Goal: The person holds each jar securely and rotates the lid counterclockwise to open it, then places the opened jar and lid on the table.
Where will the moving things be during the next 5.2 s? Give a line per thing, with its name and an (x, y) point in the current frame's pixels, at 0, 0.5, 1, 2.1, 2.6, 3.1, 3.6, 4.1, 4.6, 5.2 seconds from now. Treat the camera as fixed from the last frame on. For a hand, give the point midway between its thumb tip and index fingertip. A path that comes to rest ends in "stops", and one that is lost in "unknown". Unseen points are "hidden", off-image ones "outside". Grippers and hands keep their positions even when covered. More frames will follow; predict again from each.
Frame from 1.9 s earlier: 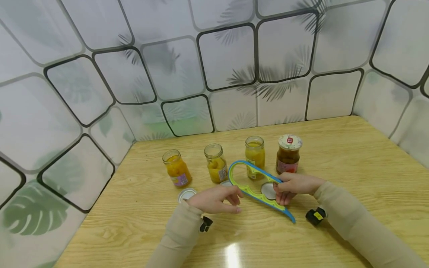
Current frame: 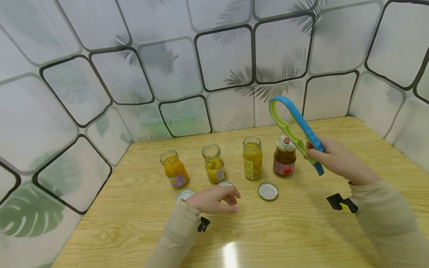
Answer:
blue and green jar opener: (295, 132) (306, 124) (314, 116) (310, 117) (310, 117) (310, 117) (308, 118) (307, 119) stops
brown jar with pink label: (284, 160) (284, 160) (284, 160) (284, 160) (284, 160) (284, 160) (284, 160) (287, 159) (291, 171) (284, 190)
patterned lid with red logo: (286, 143) (286, 143) (286, 143) (286, 143) (286, 143) (286, 143) (286, 143) (287, 142) (292, 153) (284, 171)
left hand: (239, 204) (239, 204) (239, 204) (241, 202) (253, 195) (270, 174) (281, 154) (287, 146) (292, 159) (285, 177)
right hand: (307, 152) (316, 141) (322, 132) (319, 135) (320, 135) (319, 135) (318, 136) (317, 137) stops

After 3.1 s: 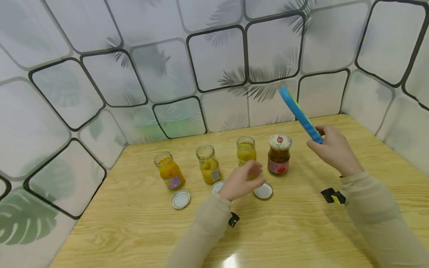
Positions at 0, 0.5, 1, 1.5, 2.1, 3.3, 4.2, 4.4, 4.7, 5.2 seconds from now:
blue and green jar opener: (302, 115) (300, 117) (298, 117) (299, 118) (296, 119) (291, 123) (280, 131) (279, 132) (274, 137) (260, 154)
brown jar with pink label: (279, 159) (279, 159) (280, 158) (284, 170) (277, 189) (246, 204) (245, 204) (244, 205) (242, 197) (233, 186)
patterned lid with red logo: (280, 141) (280, 141) (280, 141) (285, 152) (278, 170) (242, 187) (242, 186) (242, 187) (238, 179) (231, 168)
left hand: (264, 173) (274, 153) (280, 145) (286, 158) (279, 176) (247, 194) (251, 199) (250, 200) (248, 191) (240, 176)
right hand: (311, 133) (310, 135) (309, 135) (309, 135) (307, 137) (305, 136) (296, 143) (296, 143) (293, 148) (282, 161)

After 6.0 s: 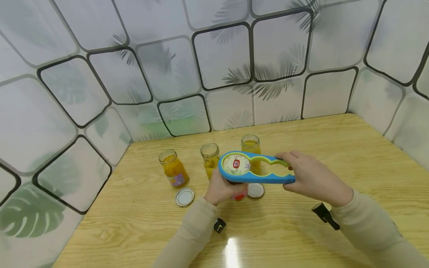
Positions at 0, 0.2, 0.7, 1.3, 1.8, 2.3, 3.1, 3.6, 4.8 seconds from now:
blue and green jar opener: (259, 169) (259, 169) (259, 169) (259, 169) (260, 170) (261, 170) (261, 172) (265, 174) (266, 184)
brown jar with pink label: (238, 189) (238, 189) (239, 190) (239, 190) (239, 191) (240, 192) (241, 193) (245, 198) (248, 213)
patterned lid with red logo: (236, 165) (236, 165) (237, 165) (236, 166) (238, 167) (238, 167) (239, 168) (241, 173) (243, 186)
left hand: (245, 173) (245, 173) (246, 174) (246, 173) (247, 175) (247, 175) (247, 177) (252, 184) (250, 196)
right hand: (278, 170) (278, 171) (281, 171) (286, 174) (286, 175) (287, 175) (288, 176) (292, 176) (294, 182)

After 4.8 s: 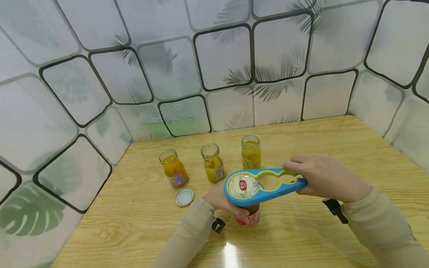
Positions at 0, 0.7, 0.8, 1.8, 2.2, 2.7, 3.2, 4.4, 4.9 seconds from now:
blue and green jar opener: (266, 185) (268, 187) (267, 188) (268, 190) (268, 190) (267, 188) (267, 187) (267, 170) (268, 167)
brown jar with pink label: (247, 213) (248, 219) (248, 220) (250, 224) (250, 223) (250, 219) (249, 217) (247, 197) (246, 194)
patterned lid with red logo: (243, 186) (244, 192) (244, 193) (245, 196) (245, 195) (244, 192) (244, 188) hidden hidden
left hand: (250, 196) (251, 203) (251, 204) (253, 207) (254, 207) (253, 207) (255, 209) (253, 195) (253, 192)
right hand: (293, 183) (292, 184) (291, 184) (285, 182) (281, 182) (284, 180) (287, 178) (289, 175) (289, 174)

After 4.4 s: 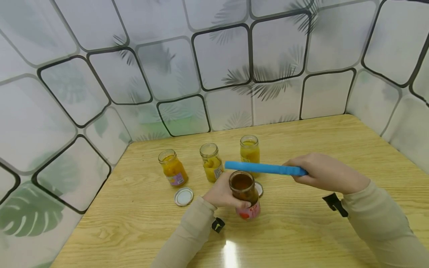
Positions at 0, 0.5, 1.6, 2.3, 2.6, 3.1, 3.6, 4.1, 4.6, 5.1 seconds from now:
blue and green jar opener: (265, 169) (266, 167) (269, 164) (273, 159) (280, 153) (294, 138) (303, 132) (306, 131) (314, 128) (319, 126)
brown jar with pink label: (245, 196) (245, 193) (248, 199) (248, 199) (248, 199) (250, 200) (263, 196) (279, 181) (291, 168) (293, 160)
patterned lid with red logo: hidden hidden hidden hidden hidden (272, 134) (282, 127) (287, 125) (295, 121) (300, 120)
left hand: (251, 194) (251, 191) (255, 198) (255, 200) (254, 200) (255, 197) (266, 193) (283, 180) (293, 167) (294, 159)
right hand: (288, 174) (287, 173) (291, 173) (296, 171) (304, 165) (315, 155) (324, 151) (328, 149) (333, 148) (338, 147)

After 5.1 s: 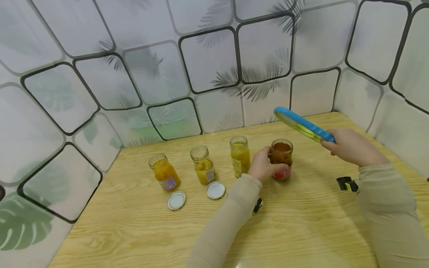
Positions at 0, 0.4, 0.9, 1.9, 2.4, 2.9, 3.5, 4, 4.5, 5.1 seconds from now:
blue and green jar opener: (305, 125) (306, 125) (306, 124) (301, 137) (301, 170) (307, 180) (306, 181) (304, 182) (302, 186) (300, 162)
patterned lid with red logo: (287, 120) (287, 119) (288, 118) (277, 129) (274, 166) (278, 179) (278, 180) (276, 177) (265, 181) (265, 181)
left hand: (283, 158) (283, 154) (283, 153) (256, 178) (235, 193) stops
right hand: (324, 144) (325, 144) (325, 143) (319, 153) (315, 179) (319, 186) (319, 186) (319, 188) (318, 189) (316, 168)

